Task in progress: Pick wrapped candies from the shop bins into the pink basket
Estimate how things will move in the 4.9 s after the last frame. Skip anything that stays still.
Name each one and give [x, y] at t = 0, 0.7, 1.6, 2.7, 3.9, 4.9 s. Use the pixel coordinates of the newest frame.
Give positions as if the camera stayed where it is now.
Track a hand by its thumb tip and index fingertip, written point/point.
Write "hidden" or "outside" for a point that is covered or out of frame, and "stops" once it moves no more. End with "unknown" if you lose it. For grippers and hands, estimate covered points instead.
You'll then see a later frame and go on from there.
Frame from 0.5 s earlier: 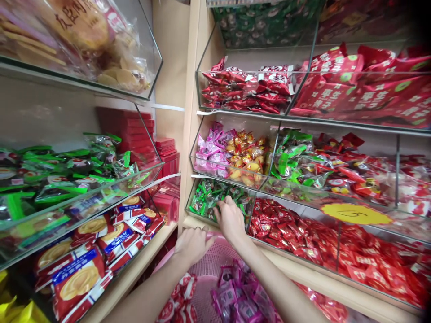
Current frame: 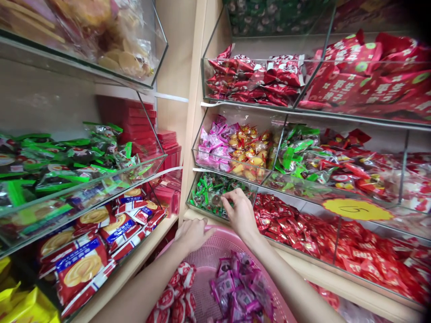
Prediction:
pink plastic basket: [215, 289] [215, 297] [219, 293] [218, 288] hidden [215, 299]
green-edged clear candy packet: [223, 199] hidden [206, 276] stops
right hand: [224, 197]/[221, 200] [215, 257]/[212, 259] [228, 207]/[228, 210] [227, 205]/[228, 205] [216, 250]/[224, 260] [219, 247]/[230, 260]

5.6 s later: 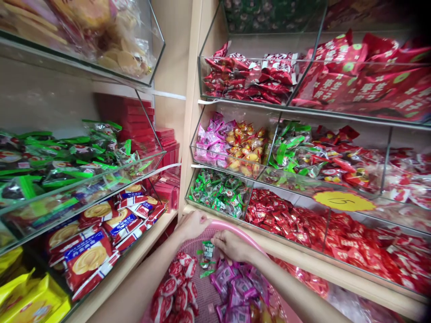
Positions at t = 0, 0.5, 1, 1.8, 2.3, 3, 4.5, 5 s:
pink plastic basket: [212, 285] [211, 283] [211, 283] [210, 283] [213, 272] [214, 268] [213, 277] [210, 293]
green-edged clear candy packet: [204, 265] [204, 265] [204, 265] [204, 265] [204, 265] [206, 267] [211, 253] [221, 233]
right hand: [209, 239]/[217, 252] [210, 240]/[216, 250] [211, 239]/[211, 244] [211, 246]/[216, 243] [204, 250]/[208, 244] [210, 251]/[213, 246] [213, 258]/[216, 259] [224, 242]/[227, 239]

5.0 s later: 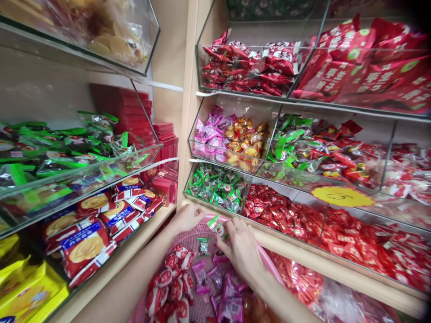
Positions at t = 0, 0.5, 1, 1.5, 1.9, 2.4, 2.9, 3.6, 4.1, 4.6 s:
pink plastic basket: [205, 283] [205, 285] [202, 293] [204, 293] [207, 293] [209, 294] [211, 291] [209, 290] [208, 291] [204, 288]
green-edged clear candy packet: [217, 226] [223, 227] [225, 226] [226, 226] [222, 241] [224, 247] [226, 246] [222, 252] [221, 247] [216, 225]
small green and white candy: [203, 246] [203, 246] [203, 246] [203, 246] [203, 246] [211, 244] [215, 234] [211, 237] [197, 244] [197, 244]
left hand: [206, 212]/[204, 218] [205, 235]/[204, 230] [203, 233]/[204, 228] [204, 233]/[202, 230] [204, 232]/[204, 229] [207, 237]/[207, 237] [209, 223]/[211, 228] [207, 227]/[208, 231] [211, 228]/[210, 236] [215, 224]/[212, 231]
right hand: [220, 235]/[224, 232] [224, 235]/[228, 233] [224, 233]/[229, 233] [225, 235]/[230, 220] [234, 248]/[220, 234] [235, 252]/[220, 239] [239, 252]/[223, 242] [235, 257]/[218, 246] [235, 254]/[218, 240] [229, 239]/[222, 222]

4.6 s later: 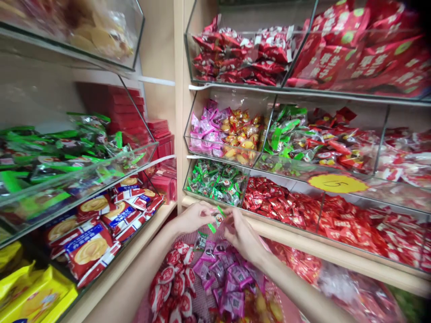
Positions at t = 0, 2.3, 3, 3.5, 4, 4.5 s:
pink plastic basket: [209, 280] hidden [210, 266] [209, 256] [207, 248] [211, 273]
green-edged clear candy packet: [216, 220] hidden [206, 205] [206, 199] [207, 193] [213, 202]
green-edged clear candy packet: hidden [93, 118] [232, 210] [242, 218] [246, 219] [238, 219]
right hand: [230, 232]/[222, 216] [99, 112]/[99, 116] [243, 223]/[236, 218] [247, 231]/[241, 226] [251, 231]/[244, 225] [247, 230]/[241, 229]

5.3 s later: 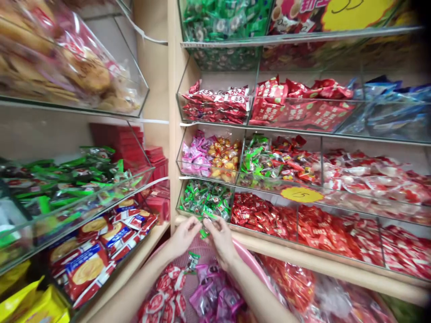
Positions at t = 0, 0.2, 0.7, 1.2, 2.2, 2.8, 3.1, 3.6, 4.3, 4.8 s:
pink plastic basket: [201, 289] [200, 288] [198, 295] [196, 311] [200, 312] [201, 311] [202, 307] [198, 306] [202, 308] [202, 311]
green-edged clear candy packet: [201, 225] [202, 223] [104, 144] hidden hidden hidden hidden hidden hidden hidden
green-edged clear candy packet: [209, 221] [209, 216] [108, 151] hidden hidden hidden hidden hidden hidden hidden
small green and white candy: hidden hidden hidden hidden hidden hidden [218, 209] [201, 225] [201, 232] [203, 235]
left hand: [201, 224]/[199, 232] [202, 230]/[200, 234] [198, 230]/[198, 233] [193, 231]/[196, 234] [195, 231]/[199, 233] [195, 231]/[199, 233] [195, 231]/[199, 234] [203, 232]/[206, 223] [199, 232]/[206, 231] [197, 235]/[206, 230]
right hand: [206, 220]/[209, 217] [206, 214]/[209, 217] [91, 147]/[111, 146] [192, 238]/[188, 238] [197, 319]/[196, 305] [216, 210]/[218, 209] [220, 205]/[220, 210] [211, 228]/[207, 227] [213, 246]/[202, 243] [212, 248]/[203, 247]

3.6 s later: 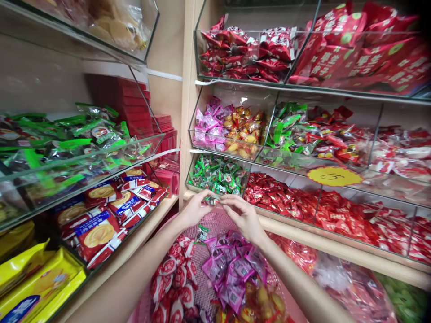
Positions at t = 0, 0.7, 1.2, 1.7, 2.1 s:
small green and white candy: [213, 200] [214, 207] [215, 210] [211, 220] [202, 248]
right hand: [226, 203]/[220, 202] [226, 221]/[215, 217] [225, 223]/[216, 221] [218, 229]/[216, 230] [214, 262]/[206, 264]

